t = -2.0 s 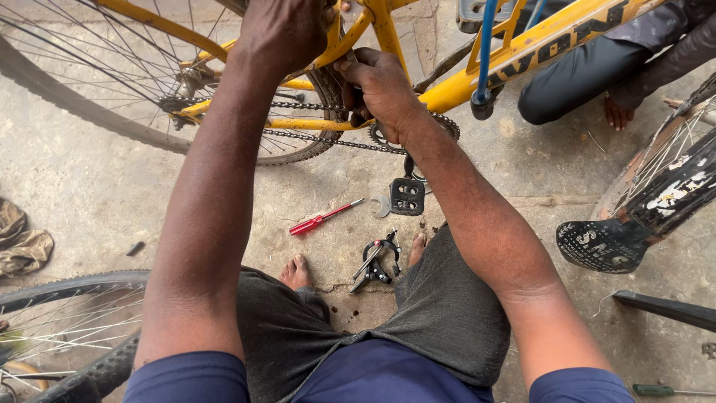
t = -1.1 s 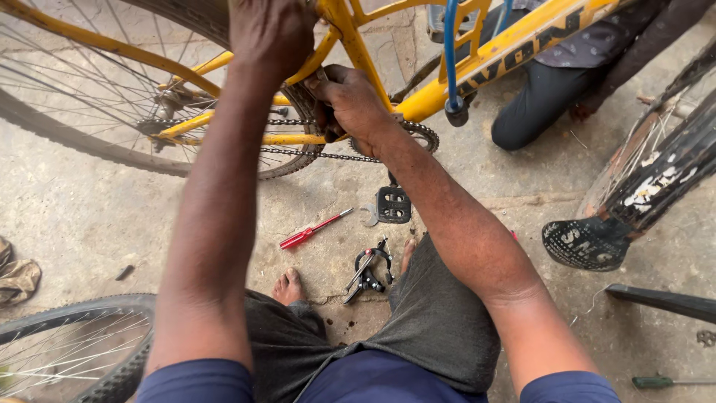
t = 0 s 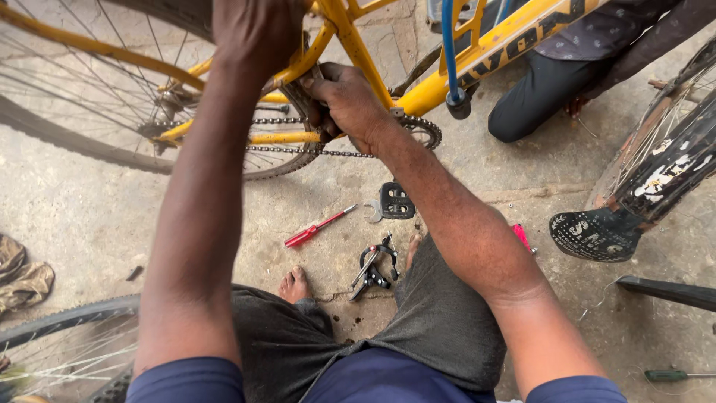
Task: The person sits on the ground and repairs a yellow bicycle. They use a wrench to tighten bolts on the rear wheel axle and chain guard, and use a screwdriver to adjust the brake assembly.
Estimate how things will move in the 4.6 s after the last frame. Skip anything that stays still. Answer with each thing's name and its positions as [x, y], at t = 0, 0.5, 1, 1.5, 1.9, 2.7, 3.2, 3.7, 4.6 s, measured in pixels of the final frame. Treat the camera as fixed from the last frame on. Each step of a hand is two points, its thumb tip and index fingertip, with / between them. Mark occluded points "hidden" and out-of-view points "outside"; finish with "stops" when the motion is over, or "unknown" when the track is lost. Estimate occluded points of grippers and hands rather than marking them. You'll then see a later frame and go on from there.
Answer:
open-end steel wrench: [314, 74] [314, 86] [315, 63] [355, 149] [405, 140] [350, 187] [366, 232] [368, 244] [365, 199]
black brake caliper: [378, 260] [378, 260] [378, 260] [378, 260] [378, 260] [378, 260] [378, 260] [370, 262] [310, 236]
short metal bolt: hidden hidden hidden hidden [347, 200] [316, 187] hidden hidden hidden
left hand: outside/[285, 18] [289, 10]/[286, 24] [276, 21]/[274, 27] unknown
right hand: [304, 76]/[303, 91] [309, 80]/[306, 89] [309, 80]/[303, 87] [381, 153]/[375, 148] [385, 172]/[380, 165] [341, 208]/[339, 196] [372, 241]/[373, 234] [378, 251]/[380, 243] [352, 222]/[358, 208]

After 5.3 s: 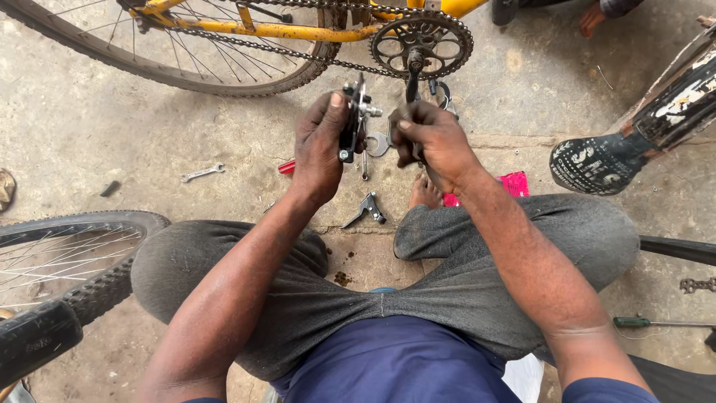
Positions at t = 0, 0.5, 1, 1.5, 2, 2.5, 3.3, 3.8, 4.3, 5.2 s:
open-end steel wrench: [411, 98] [410, 103] [398, 128] [402, 133] [383, 179] [367, 133] [342, 88] [360, 53] [384, 19] outside
black brake caliper: [355, 118] [360, 120] [361, 118] [359, 118] [319, 97] [300, 77] [292, 62] [294, 77] [305, 28] hidden
small silver nut: [376, 112] [381, 115] [382, 115] [380, 114] [367, 168] [359, 198] stops
left hand: [337, 98]/[360, 112] [349, 100]/[363, 118] [352, 100]/[361, 122] [352, 100]/[358, 119] [305, 75]/[326, 85] [293, 70]/[316, 91] [274, 57]/[297, 67] [279, 55]/[308, 60] [330, 10]/[329, 12] unknown
right hand: [402, 115]/[395, 118] [387, 120]/[386, 111] [391, 115]/[383, 115] [393, 112]/[385, 126] [392, 192]/[388, 191] [359, 141]/[357, 140] [331, 81]/[331, 78] [338, 54]/[325, 45] [343, 26]/[332, 10] outside

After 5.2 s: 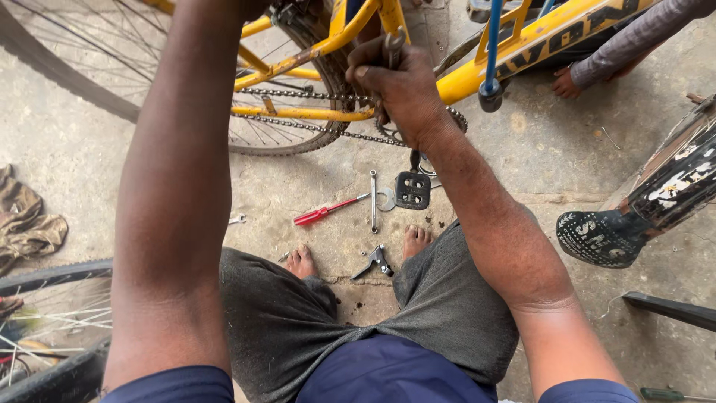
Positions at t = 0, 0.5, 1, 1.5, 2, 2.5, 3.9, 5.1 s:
open-end steel wrench: [392, 58] [383, 56] [347, 103] [342, 119] [338, 135] [345, 143] [362, 172] [375, 196]
black brake caliper: hidden hidden [245, 53] [264, 141] [317, 163] [323, 171] [325, 183] [332, 198]
right hand: [359, 67]/[354, 60] [358, 75]/[357, 72] [333, 122]/[335, 121] [296, 191]/[296, 178] [325, 142]/[329, 144] [336, 154]/[340, 162] [364, 179]/[371, 183] [372, 199]/[375, 199]

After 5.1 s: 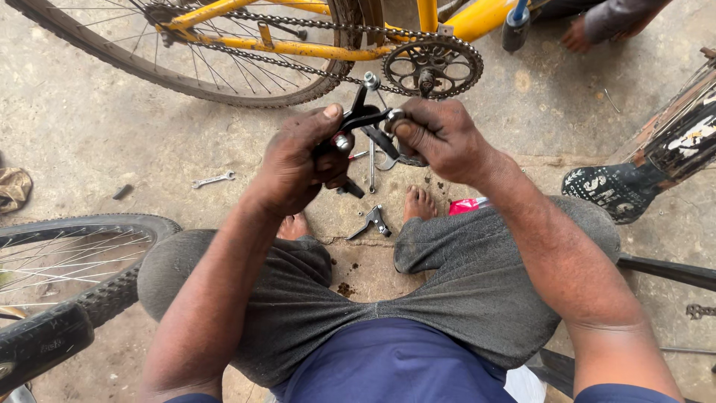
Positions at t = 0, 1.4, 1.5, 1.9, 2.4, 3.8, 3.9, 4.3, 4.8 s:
open-end steel wrench: [399, 130] [408, 142] [408, 143] [407, 118] [402, 117] [418, 134] [419, 135] [426, 95] [478, 69]
black brake caliper: [358, 123] [357, 118] [356, 119] [352, 116] [364, 126] [376, 140] [376, 138] [363, 123] [354, 115]
left hand: [334, 108]/[334, 144] [323, 119]/[346, 144] [325, 117]/[346, 147] [317, 109]/[340, 143] [333, 119]/[351, 153] [350, 125]/[359, 157] [346, 122]/[359, 157] [318, 106]/[350, 148] [324, 109]/[341, 139]
right hand: [397, 131]/[397, 135] [395, 116]/[391, 130] [394, 121]/[390, 131] [410, 115]/[406, 124] [398, 129]/[399, 118] [429, 141]/[417, 131] [434, 144]/[426, 135] [453, 107]/[456, 97] [465, 91]/[463, 75]

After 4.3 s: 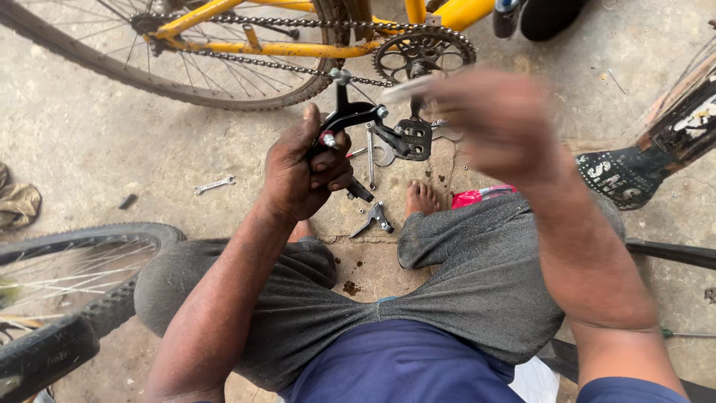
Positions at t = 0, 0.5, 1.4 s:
open-end steel wrench: [409, 87] [460, 58] [362, 148]
black brake caliper: [349, 120] [340, 112] [337, 155]
left hand: [303, 105]/[337, 146] [309, 108]/[329, 138] [323, 117]/[325, 172]
right hand: [438, 98]/[441, 88] [447, 82]/[445, 64] [356, 159]/[361, 139]

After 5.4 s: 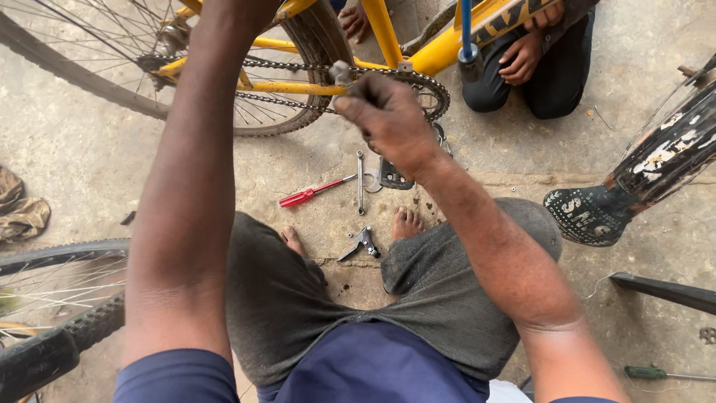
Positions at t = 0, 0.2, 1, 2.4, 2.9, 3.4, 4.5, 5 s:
open-end steel wrench: [347, 81] [370, 105] [337, 171] hidden [384, 155] [377, 103] [367, 21] hidden
black brake caliper: hidden [262, 12] [262, 11] hidden hidden [363, 148] [320, 30] outside
right hand: [341, 103]/[347, 115] [353, 103]/[352, 127] [316, 162]/[323, 183] unknown

